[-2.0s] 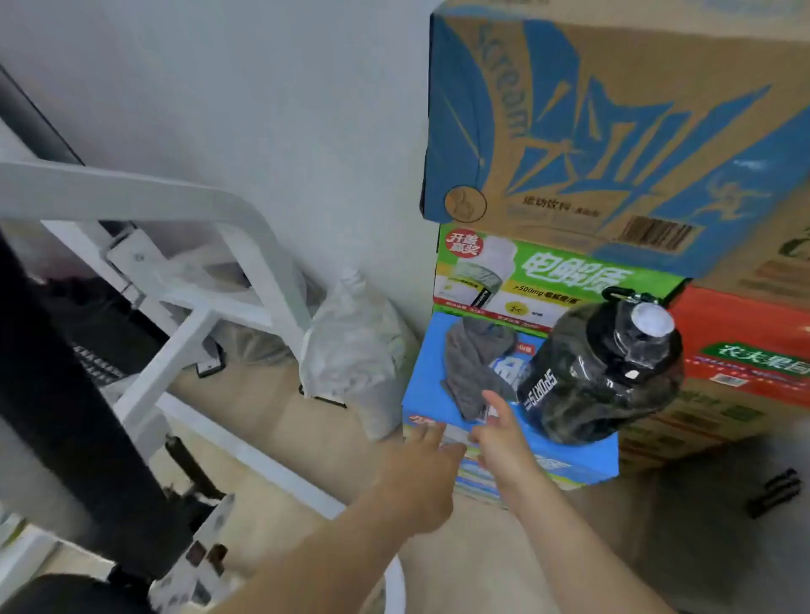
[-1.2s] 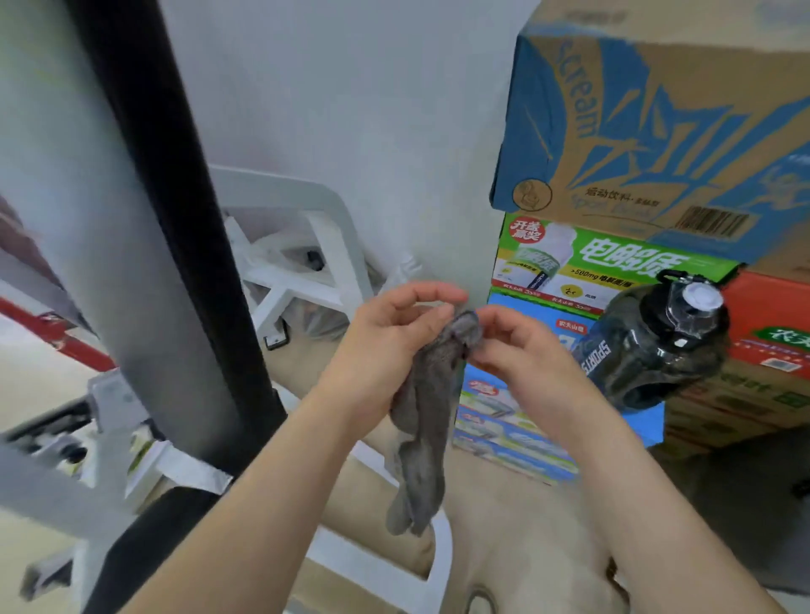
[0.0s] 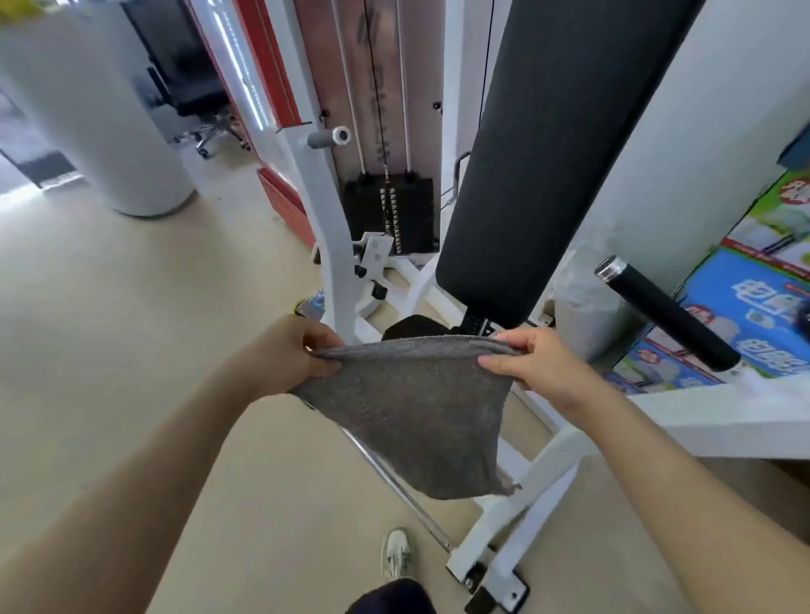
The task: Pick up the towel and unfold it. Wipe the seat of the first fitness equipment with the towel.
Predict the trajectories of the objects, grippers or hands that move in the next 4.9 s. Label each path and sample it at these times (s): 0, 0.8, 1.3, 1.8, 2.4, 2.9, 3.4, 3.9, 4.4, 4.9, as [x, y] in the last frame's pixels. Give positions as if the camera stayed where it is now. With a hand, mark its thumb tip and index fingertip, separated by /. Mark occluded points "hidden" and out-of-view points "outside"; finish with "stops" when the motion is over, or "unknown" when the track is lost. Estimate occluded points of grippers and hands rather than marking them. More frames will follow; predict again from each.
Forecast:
gray towel: [424, 405] [364, 359] [405, 362] [419, 363] [450, 342] [441, 380] [404, 350] [392, 348] [384, 383] [407, 354]
left hand: [330, 366]/[345, 361] [342, 325]/[351, 318] [398, 375]/[405, 364] [435, 327]/[440, 316] [458, 366]/[466, 355] [473, 348]/[482, 341] [412, 316]/[409, 322] [377, 367]/[374, 356] [388, 340]/[386, 344] [427, 312]/[420, 322]
right hand: [477, 361]/[471, 359] [423, 356]/[436, 337] [406, 368]/[417, 364] [437, 328]/[446, 319] [454, 378]/[466, 380] [473, 354]/[487, 363] [416, 317]/[425, 311] [376, 371]/[385, 357] [392, 344]/[396, 329] [426, 318]/[426, 318]

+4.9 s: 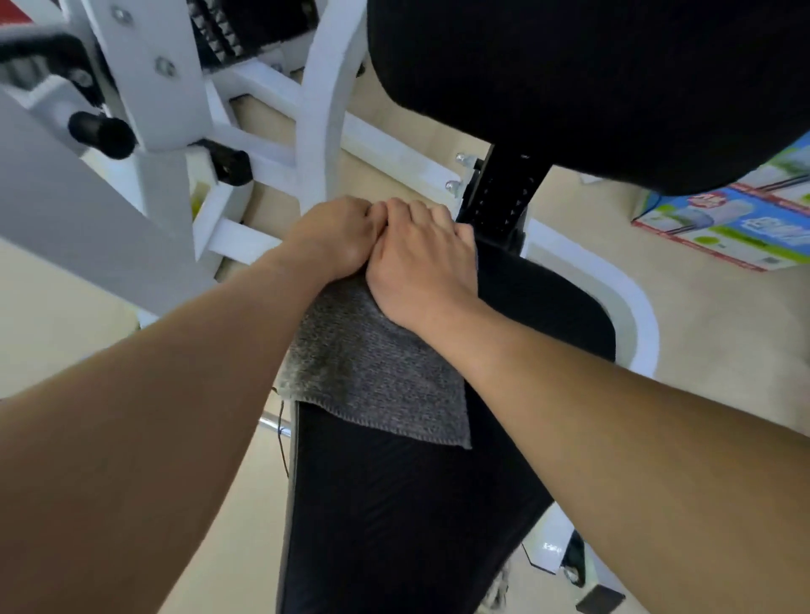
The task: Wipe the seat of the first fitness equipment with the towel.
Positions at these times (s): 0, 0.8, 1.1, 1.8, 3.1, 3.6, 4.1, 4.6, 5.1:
gray towel: [373, 342] [368, 332] [437, 318] [535, 390] outside [349, 537] outside [492, 515] [535, 412]
left hand: [378, 203]/[367, 232] [354, 207]/[343, 214] [445, 237]/[431, 207] [589, 299]/[569, 271] outside/[273, 607] [258, 495]/[306, 502] [309, 569]/[299, 523] [461, 553]/[447, 516] [565, 479]/[516, 428]
right hand: [385, 227]/[382, 221] [374, 229]/[381, 213] [490, 236]/[519, 236] [605, 305]/[580, 298] outside/[295, 589] [257, 500]/[245, 452] outside [500, 527]/[507, 480] [540, 435]/[575, 386]

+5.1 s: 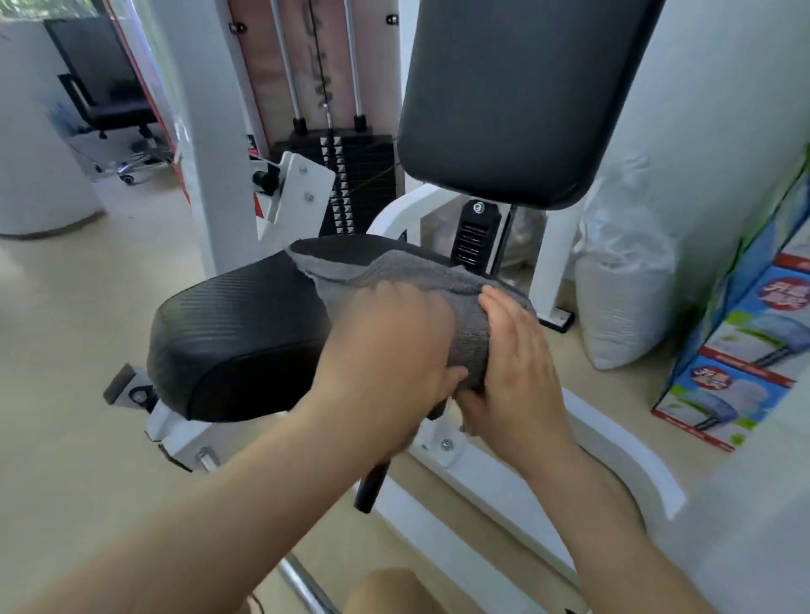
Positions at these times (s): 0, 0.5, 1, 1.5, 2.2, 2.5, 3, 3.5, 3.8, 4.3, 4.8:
gray towel: [437, 291] [458, 371] [393, 297] [382, 272] [291, 325] [215, 380] [301, 382] [327, 344] [341, 288] [365, 271] [412, 291]
left hand: [457, 365]/[418, 295] [459, 307]/[461, 299] [378, 254]/[372, 240] [375, 235]/[378, 252] [232, 293]/[231, 303] [206, 256]/[232, 287] [360, 273]/[364, 259] [348, 273]/[349, 269] [342, 243]/[350, 245] [387, 237]/[381, 246] [407, 250]/[412, 243]
right hand: [456, 372]/[480, 301] [483, 287]/[462, 305] [377, 265]/[387, 247] [366, 234]/[375, 247] [244, 267]/[246, 288] [175, 295]/[183, 276] [321, 316]/[335, 261] [332, 281]/[348, 252] [336, 251]/[358, 240] [384, 256]/[387, 257] [432, 265]/[440, 290]

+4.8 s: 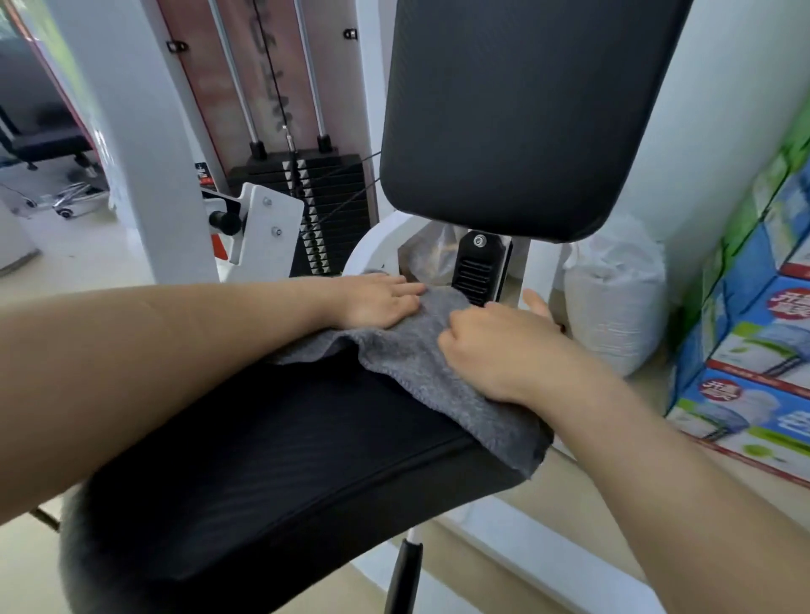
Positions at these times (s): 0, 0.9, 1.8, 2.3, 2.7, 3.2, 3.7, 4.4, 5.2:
gray towel: [418, 348] [495, 446] [227, 517] [222, 458] [299, 351] [340, 325] [368, 320] [407, 349] [400, 383]
left hand: [405, 298]/[407, 285] [521, 465]/[561, 385] [200, 405]/[230, 382] [214, 372]/[246, 390] unknown
right hand: [444, 322]/[455, 349] [540, 418]/[560, 374] [170, 396]/[177, 356] [183, 356]/[205, 380] [281, 292]/[281, 297] [330, 286]/[333, 289] [370, 287]/[372, 285] [415, 307]/[424, 305] [499, 474]/[536, 372]

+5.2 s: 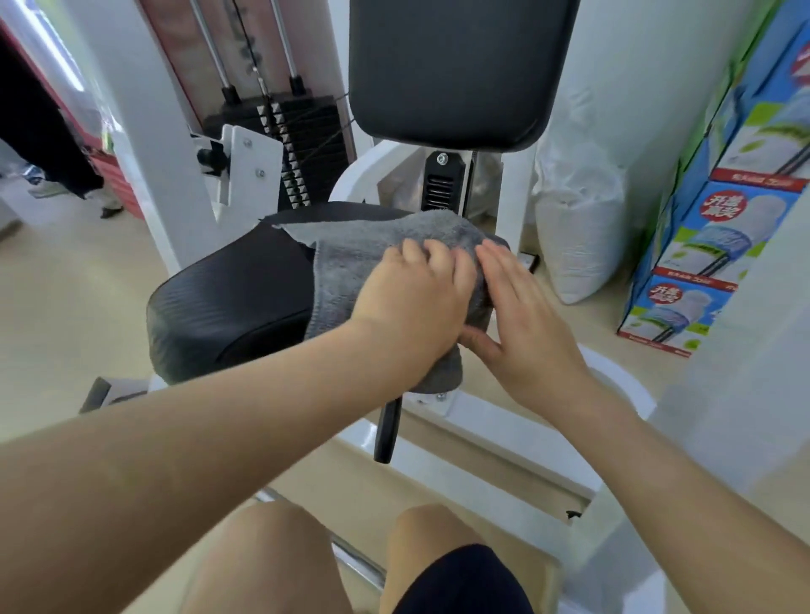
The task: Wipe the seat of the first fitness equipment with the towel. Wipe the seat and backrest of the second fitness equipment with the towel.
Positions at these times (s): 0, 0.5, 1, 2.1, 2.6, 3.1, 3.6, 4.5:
gray towel: [373, 260] [373, 303] [337, 191] hidden hidden hidden hidden hidden
left hand: [461, 297]/[457, 234] [363, 347]/[355, 285] [293, 16]/[320, 132] unknown
right hand: [452, 323]/[478, 247] [394, 324]/[397, 267] [376, 56]/[363, 122] unknown

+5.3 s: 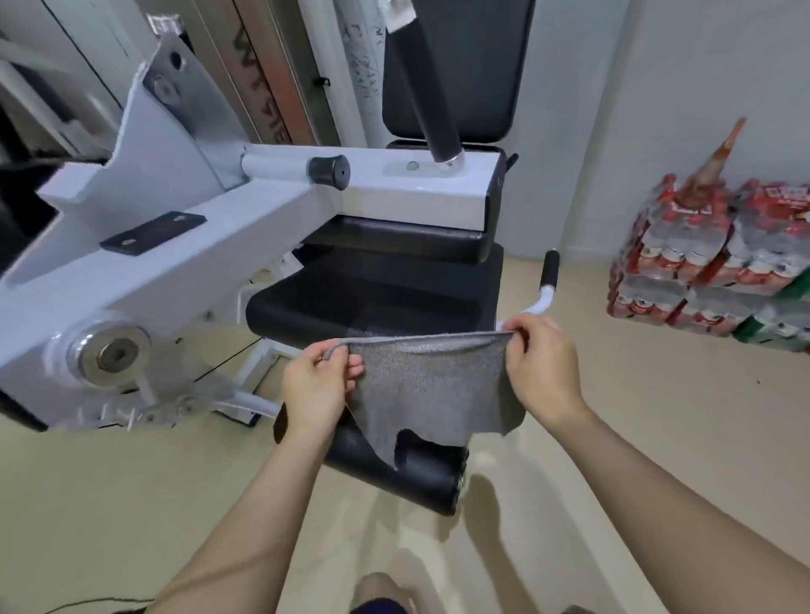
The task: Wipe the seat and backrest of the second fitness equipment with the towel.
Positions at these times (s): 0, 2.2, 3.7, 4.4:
gray towel: [428, 386] hidden [313, 348] [460, 386]

